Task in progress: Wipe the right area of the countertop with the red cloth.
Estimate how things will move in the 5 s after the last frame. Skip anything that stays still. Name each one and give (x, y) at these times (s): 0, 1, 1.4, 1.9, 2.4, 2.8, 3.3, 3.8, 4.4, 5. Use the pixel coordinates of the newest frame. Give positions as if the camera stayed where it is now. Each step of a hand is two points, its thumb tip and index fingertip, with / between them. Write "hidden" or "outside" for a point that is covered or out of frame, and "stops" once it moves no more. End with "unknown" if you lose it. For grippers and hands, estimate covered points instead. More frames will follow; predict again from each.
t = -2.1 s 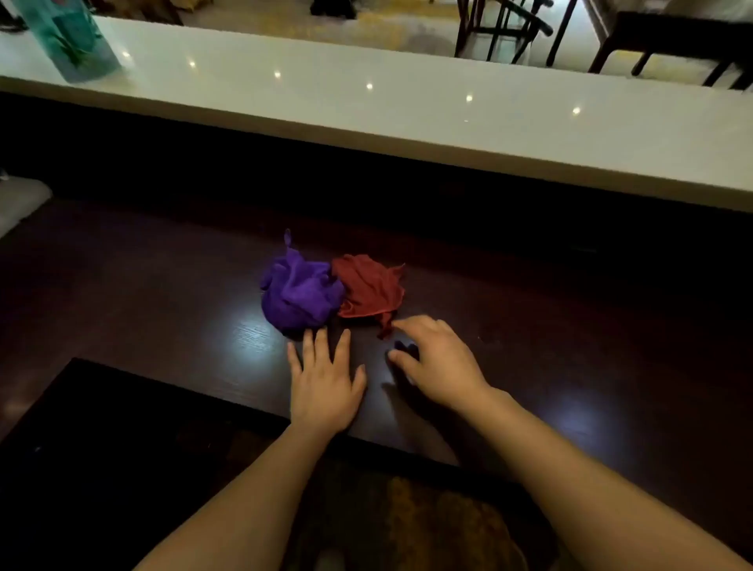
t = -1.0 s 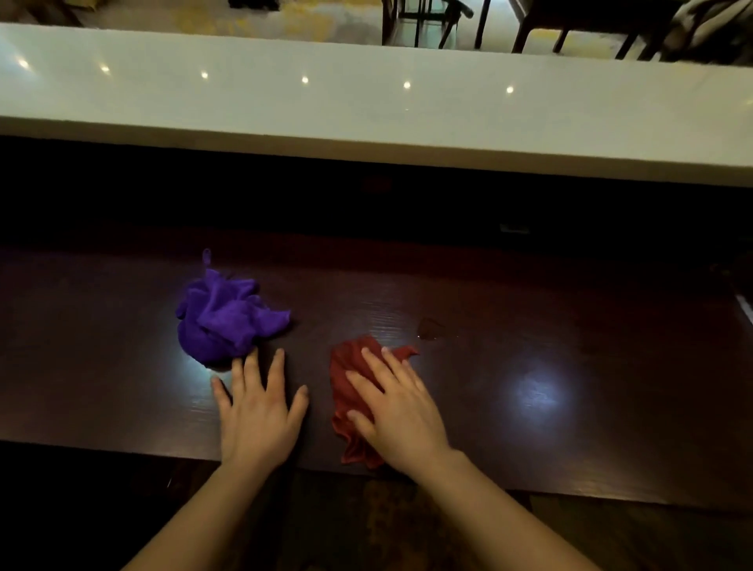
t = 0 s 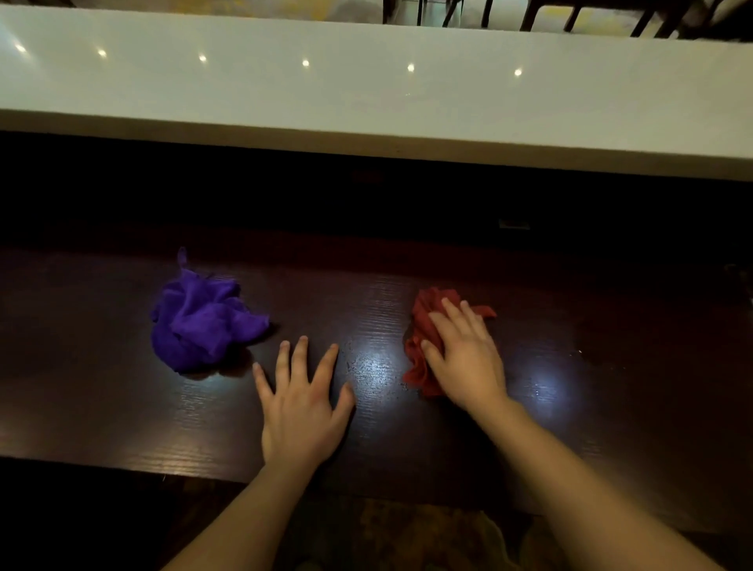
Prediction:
red cloth: (440, 337) (407, 329) (444, 320) (422, 325) (473, 363) (424, 340) (393, 328) (511, 425) (633, 394) (628, 347)
left hand: (346, 384)/(330, 346) (342, 380)/(330, 346) (339, 382)/(331, 347) (332, 377)/(324, 351) (333, 378)/(325, 352) (332, 379)/(323, 352) (332, 379)/(322, 353) (367, 390)/(348, 352) (435, 399)/(415, 361) (436, 399)/(416, 362)
right hand: (428, 344)/(434, 314) (383, 342)/(393, 301) (415, 327)/(438, 293) (402, 329)/(417, 297) (499, 332)/(509, 305) (381, 385)/(392, 342) (363, 362)/(370, 324) (499, 481)/(487, 433) (623, 416)/(612, 391) (590, 354)/(600, 327)

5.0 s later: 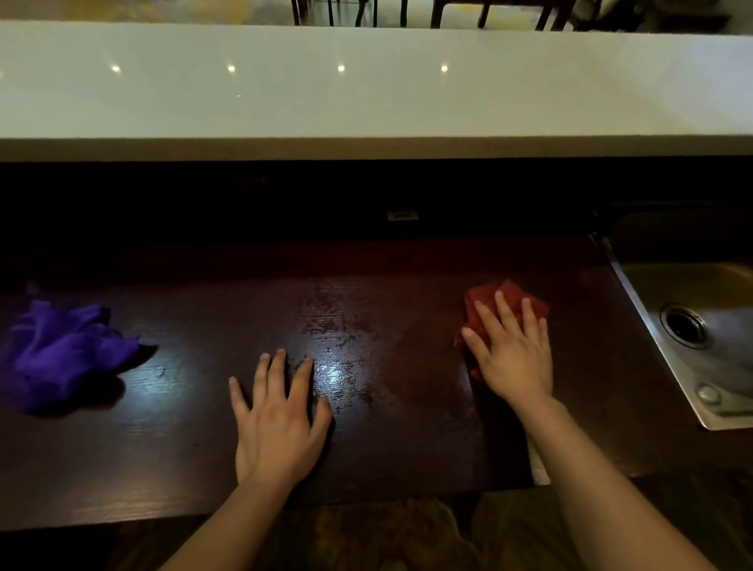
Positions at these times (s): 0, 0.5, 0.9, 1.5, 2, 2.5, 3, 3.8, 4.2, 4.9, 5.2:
red cloth: (501, 320) (521, 338) (399, 347) (366, 351) (545, 324) (481, 310) (447, 292) (306, 308) (373, 276) (405, 339) (420, 314)
left hand: (321, 398)/(304, 364) (321, 399)/(304, 366) (319, 397)/(305, 365) (315, 399)/(303, 365) (315, 399)/(304, 365) (318, 399)/(304, 366) (318, 398)/(304, 367) (294, 391)/(275, 353) (301, 390)/(285, 354) (312, 394)/(295, 362) (312, 395)/(295, 363)
right hand: (467, 332)/(479, 305) (497, 353)/(501, 329) (388, 393)/(380, 358) (363, 391)/(351, 361) (519, 332)/(524, 318) (456, 322)/(459, 300) (420, 309)/(423, 284) (299, 343)/(285, 320) (352, 299)/(351, 276) (388, 382)/(383, 350) (400, 341)/(403, 315)

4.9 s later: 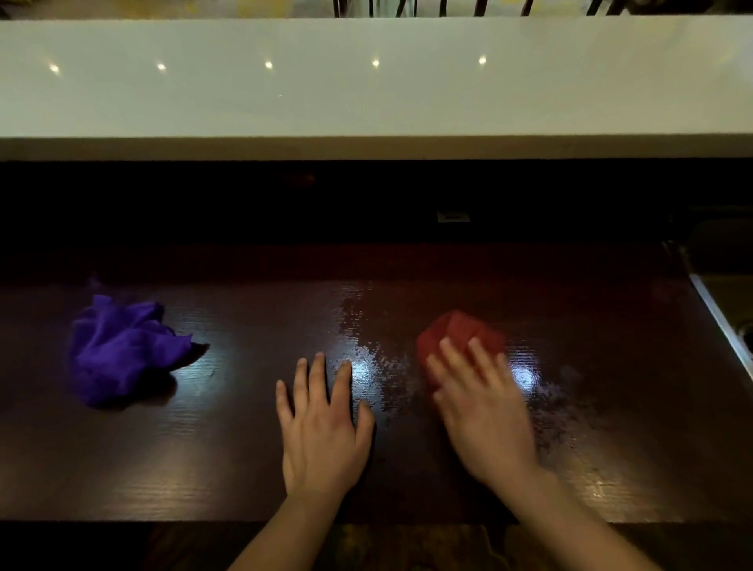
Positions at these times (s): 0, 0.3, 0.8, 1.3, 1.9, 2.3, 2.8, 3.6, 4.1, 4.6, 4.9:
red cloth: (459, 351) (475, 324) (468, 386) (317, 371) (303, 306) (354, 381) (493, 391) (533, 289) (467, 285) (407, 346) (487, 269)
left hand: (361, 404)/(343, 369) (361, 404)/(343, 369) (301, 398)/(296, 362) (273, 399)/(263, 362) (271, 401)/(264, 359) (273, 398)/(267, 365) (279, 402)/(270, 367) (296, 401)/(288, 363) (331, 379)/(306, 346) (322, 375)/(306, 348) (315, 376)/(304, 347)
right hand: (440, 396)/(434, 361) (452, 352)/(455, 324) (466, 429)/(448, 393) (316, 412)/(296, 384) (299, 338)/(286, 313) (356, 436)/(334, 398) (492, 438)/(474, 400) (498, 304)/(505, 278) (446, 308)/(443, 280) (388, 392)/(384, 357) (468, 291)/(469, 264)

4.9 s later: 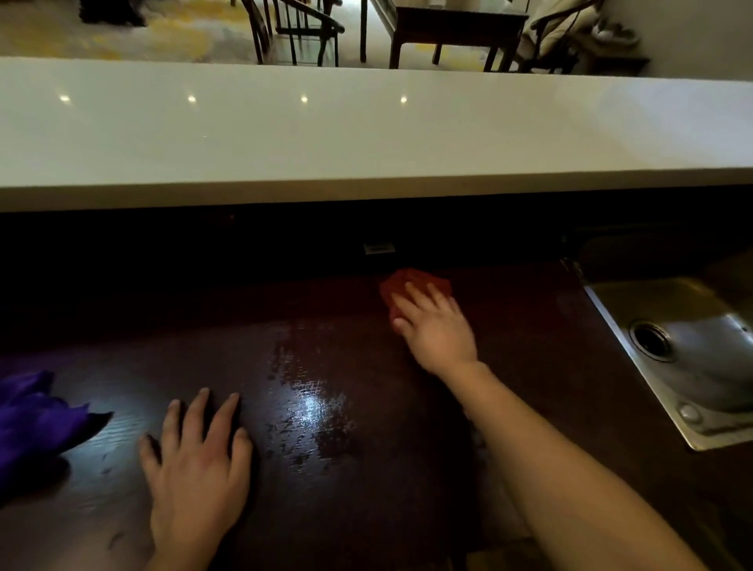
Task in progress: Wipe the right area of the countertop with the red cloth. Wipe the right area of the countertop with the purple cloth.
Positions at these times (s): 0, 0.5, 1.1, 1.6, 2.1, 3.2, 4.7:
red cloth: (414, 298) (331, 311) (238, 402) (189, 432) (231, 490) (137, 345) (169, 340)
purple cloth: (33, 426) (33, 426) (33, 426) (33, 426) (33, 426) (33, 426) (240, 459)
left hand: (242, 432)/(231, 400) (241, 430)/(229, 404) (211, 437)/(209, 417) (118, 501)/(118, 460) (127, 497)/(120, 458) (121, 502)/(117, 464) (98, 507)/(99, 476)
right hand: (399, 321)/(397, 294) (300, 340)/(302, 308) (246, 458)/(214, 435) (186, 482)/(158, 454) (209, 557)/(198, 505) (105, 367)/(94, 345) (172, 511)/(177, 450)

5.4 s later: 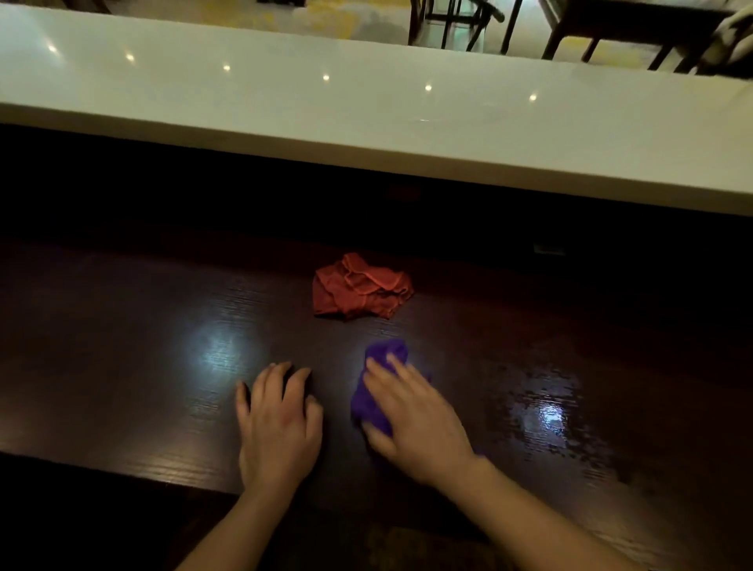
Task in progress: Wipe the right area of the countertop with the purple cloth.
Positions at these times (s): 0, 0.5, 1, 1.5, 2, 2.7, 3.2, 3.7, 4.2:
purple cloth: (386, 391) (405, 345) (557, 418) (505, 357) (473, 343) (600, 340) (669, 418) outside (717, 386)
left hand: (310, 401)/(305, 378) (296, 394)/(294, 374) (330, 414)/(329, 386) (429, 414)/(424, 377) (420, 414)/(417, 381) (430, 411)/(419, 373) (439, 411)/(422, 369) (469, 395)/(444, 353) (458, 397)/(440, 358)
right hand: (365, 426)/(366, 375) (384, 356)/(395, 314) (534, 439)/(551, 396) (483, 370)/(487, 337) (464, 365)/(457, 327) (577, 349)/(588, 318) (641, 427)/(656, 390) outside (692, 394)/(708, 367)

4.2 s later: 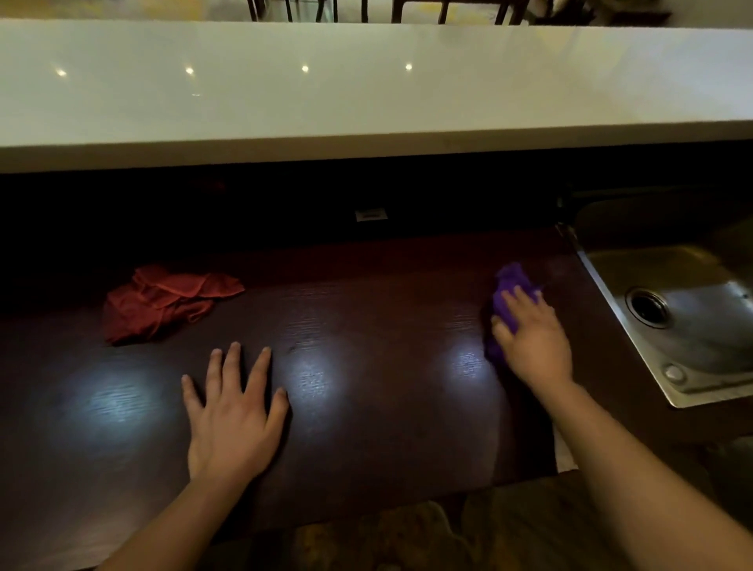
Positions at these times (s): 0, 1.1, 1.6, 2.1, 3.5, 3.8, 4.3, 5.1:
purple cloth: (514, 310) (369, 267) (332, 282) (516, 293) (455, 267) (352, 344) (256, 395) (149, 395)
left hand: (278, 390)/(263, 354) (274, 391)/(256, 354) (258, 387)/(245, 352) (277, 391)/(269, 361) (329, 377)/(312, 343) (315, 379)/(305, 346) (153, 449)/(142, 411) (117, 461)/(125, 422)
right hand: (496, 322)/(507, 295) (354, 266)/(361, 240) (317, 288)/(321, 255) (500, 304)/(513, 278) (438, 270)/(452, 245) (353, 388)/(341, 349) (262, 441)/(246, 400) (142, 442)/(132, 396)

